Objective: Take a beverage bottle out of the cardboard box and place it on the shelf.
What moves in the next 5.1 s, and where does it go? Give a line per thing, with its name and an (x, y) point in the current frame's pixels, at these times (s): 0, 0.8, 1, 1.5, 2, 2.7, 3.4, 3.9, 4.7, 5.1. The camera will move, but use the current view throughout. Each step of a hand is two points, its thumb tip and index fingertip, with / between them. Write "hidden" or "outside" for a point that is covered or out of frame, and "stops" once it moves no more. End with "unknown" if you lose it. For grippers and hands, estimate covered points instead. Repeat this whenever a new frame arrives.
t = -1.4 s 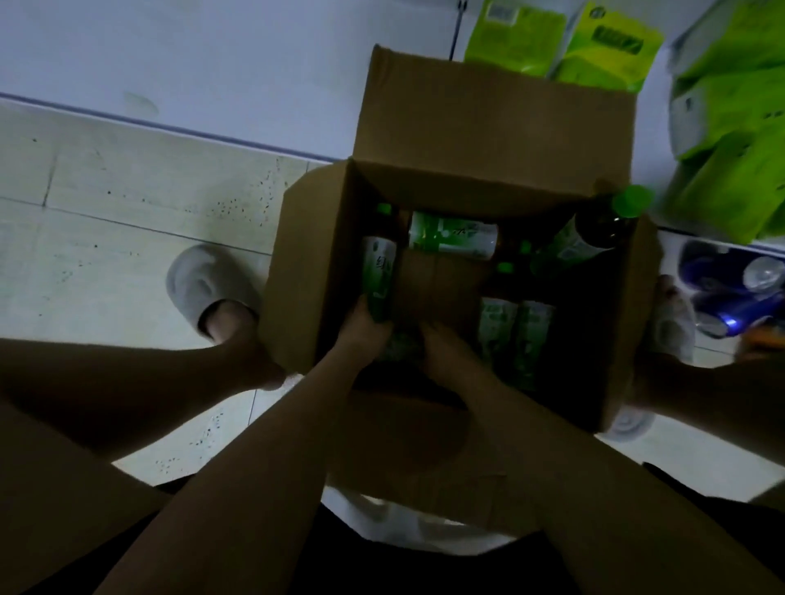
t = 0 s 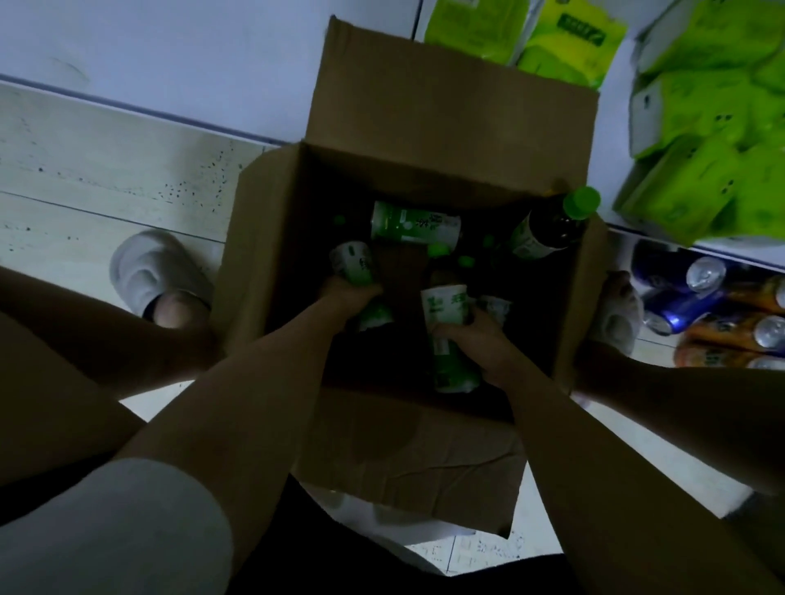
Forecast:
green tea bottle: (358, 277) (331, 301) (322, 335) hidden hidden hidden hidden hidden hidden hidden
green tea bottle: (449, 325) (448, 333) (505, 380) hidden hidden hidden hidden hidden hidden hidden
left hand: (384, 286)/(355, 280) (346, 348)/(368, 266) (345, 394)/(379, 259) unknown
right hand: (427, 328)/(434, 313) (435, 276)/(441, 235) (548, 262)/(452, 231) unknown

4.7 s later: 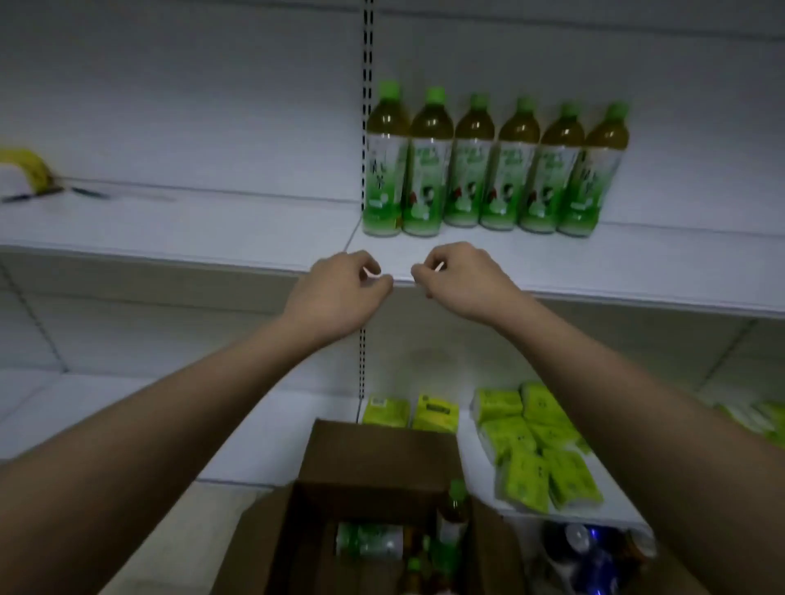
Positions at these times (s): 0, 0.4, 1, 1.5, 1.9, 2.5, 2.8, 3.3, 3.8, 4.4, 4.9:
green tea bottle: (412, 578) (412, 578) (412, 578) (417, 564) (407, 565) (395, 578) (387, 576) (359, 584) (320, 535) (345, 318) (424, 173)
green tea bottle: outside outside outside outside outside outside outside outside (394, 525) (433, 351) (545, 219)
left hand: (390, 273)/(381, 269) (358, 429)/(356, 425) outside outside outside outside outside outside/(356, 589) (342, 550)/(343, 499) (363, 317)/(379, 298) (452, 196)/(431, 162)
right hand: (412, 263)/(421, 281) (389, 427)/(398, 449) outside outside outside outside outside outside (394, 524)/(376, 512) (434, 327)/(392, 330) (540, 190)/(519, 182)

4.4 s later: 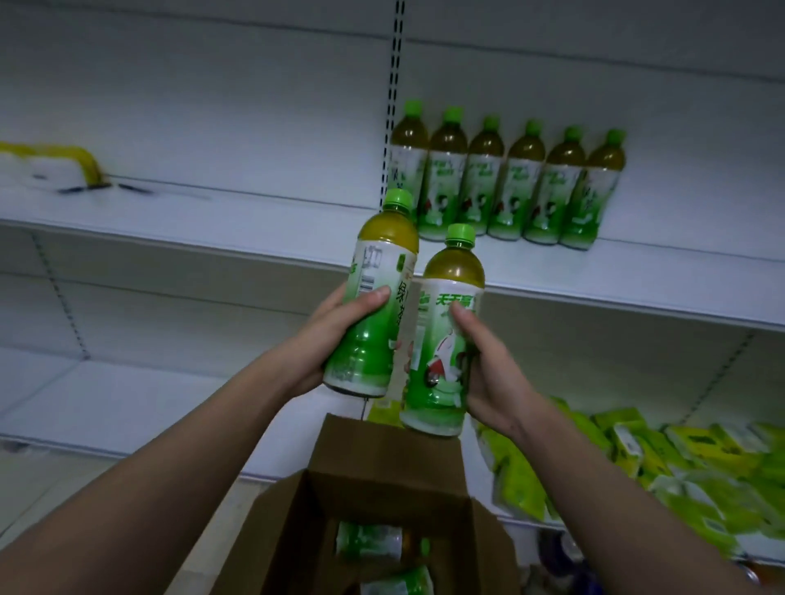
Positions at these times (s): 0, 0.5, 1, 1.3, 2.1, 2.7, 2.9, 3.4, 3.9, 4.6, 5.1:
green tea bottle: (374, 294) (436, 191) (483, 205) (489, 200) (490, 194) (483, 189) stops
green tea bottle: (444, 331) (553, 214) (576, 195) (572, 192) (552, 187) (539, 181) (540, 180) (556, 151) stops
left hand: (386, 299)/(398, 287) (465, 203)/(448, 176) (517, 217)/(484, 185) (519, 217)/(490, 186) (498, 236)/(476, 219) (489, 227)/(467, 216) (487, 228)/(468, 217) (478, 242)/(456, 237) (455, 249)/(436, 249) (359, 492)/(349, 495) (368, 554)/(363, 525)
right hand: (445, 311)/(409, 314) (539, 199)/(523, 195) (551, 190)/(556, 184) (539, 206)/(549, 190) (526, 243)/(544, 223) (509, 229)/(534, 216) (509, 233)/(533, 218) (504, 231)/(511, 249) (470, 244)/(484, 270) (416, 503)/(417, 519) (380, 584)/(385, 567)

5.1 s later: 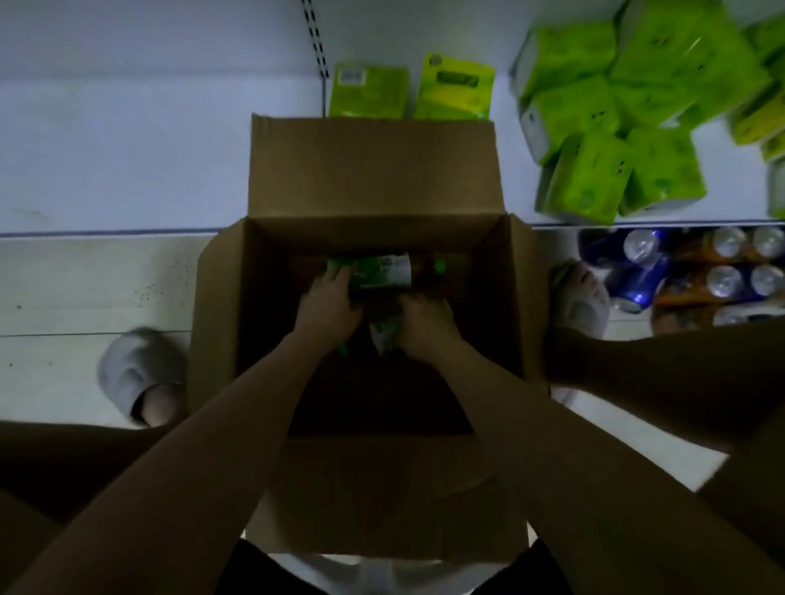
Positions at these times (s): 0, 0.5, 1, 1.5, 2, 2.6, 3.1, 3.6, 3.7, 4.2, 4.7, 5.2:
green tea bottle: (383, 271) (389, 296) (371, 315) (312, 288) (168, 316) hidden hidden hidden hidden hidden hidden hidden
green tea bottle: (392, 334) (403, 368) (418, 369) (414, 318) (451, 316) hidden hidden hidden hidden hidden hidden hidden
left hand: (366, 301)/(354, 266) (363, 319)/(370, 273) (365, 332)/(354, 311) (338, 336)/(316, 289) (208, 505)/(252, 259) unknown
right hand: (387, 329)/(391, 305) (429, 382)/(414, 330) (446, 379)/(435, 349) (415, 350)/(422, 323) (493, 459)/(361, 275) unknown

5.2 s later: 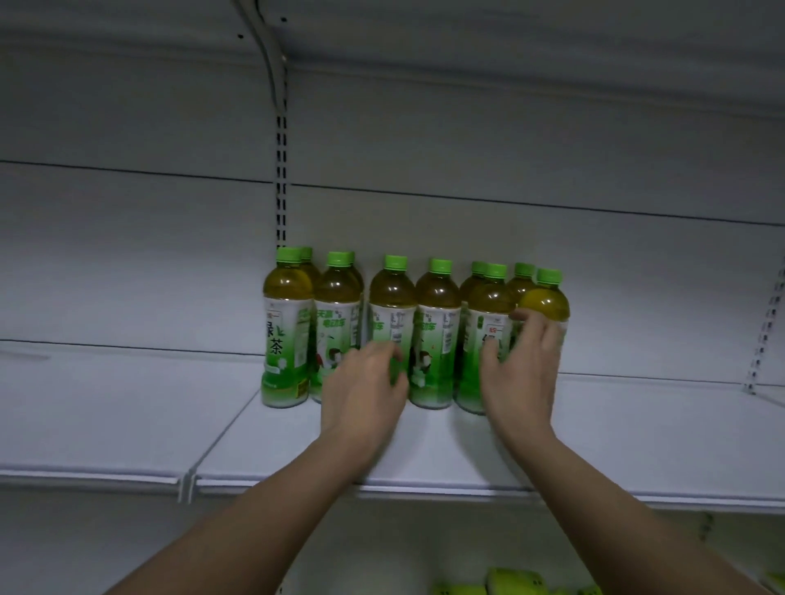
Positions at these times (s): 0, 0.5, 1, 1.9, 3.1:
left hand: (403, 364)/(403, 350) (344, 368)/(285, 298) (347, 373)/(299, 297) (434, 394)/(414, 318) (435, 383)/(447, 325)
right hand: (491, 334)/(513, 311) (372, 355)/(416, 297) (377, 369)/(418, 301) (478, 359)/(520, 308) (467, 366)/(520, 303)

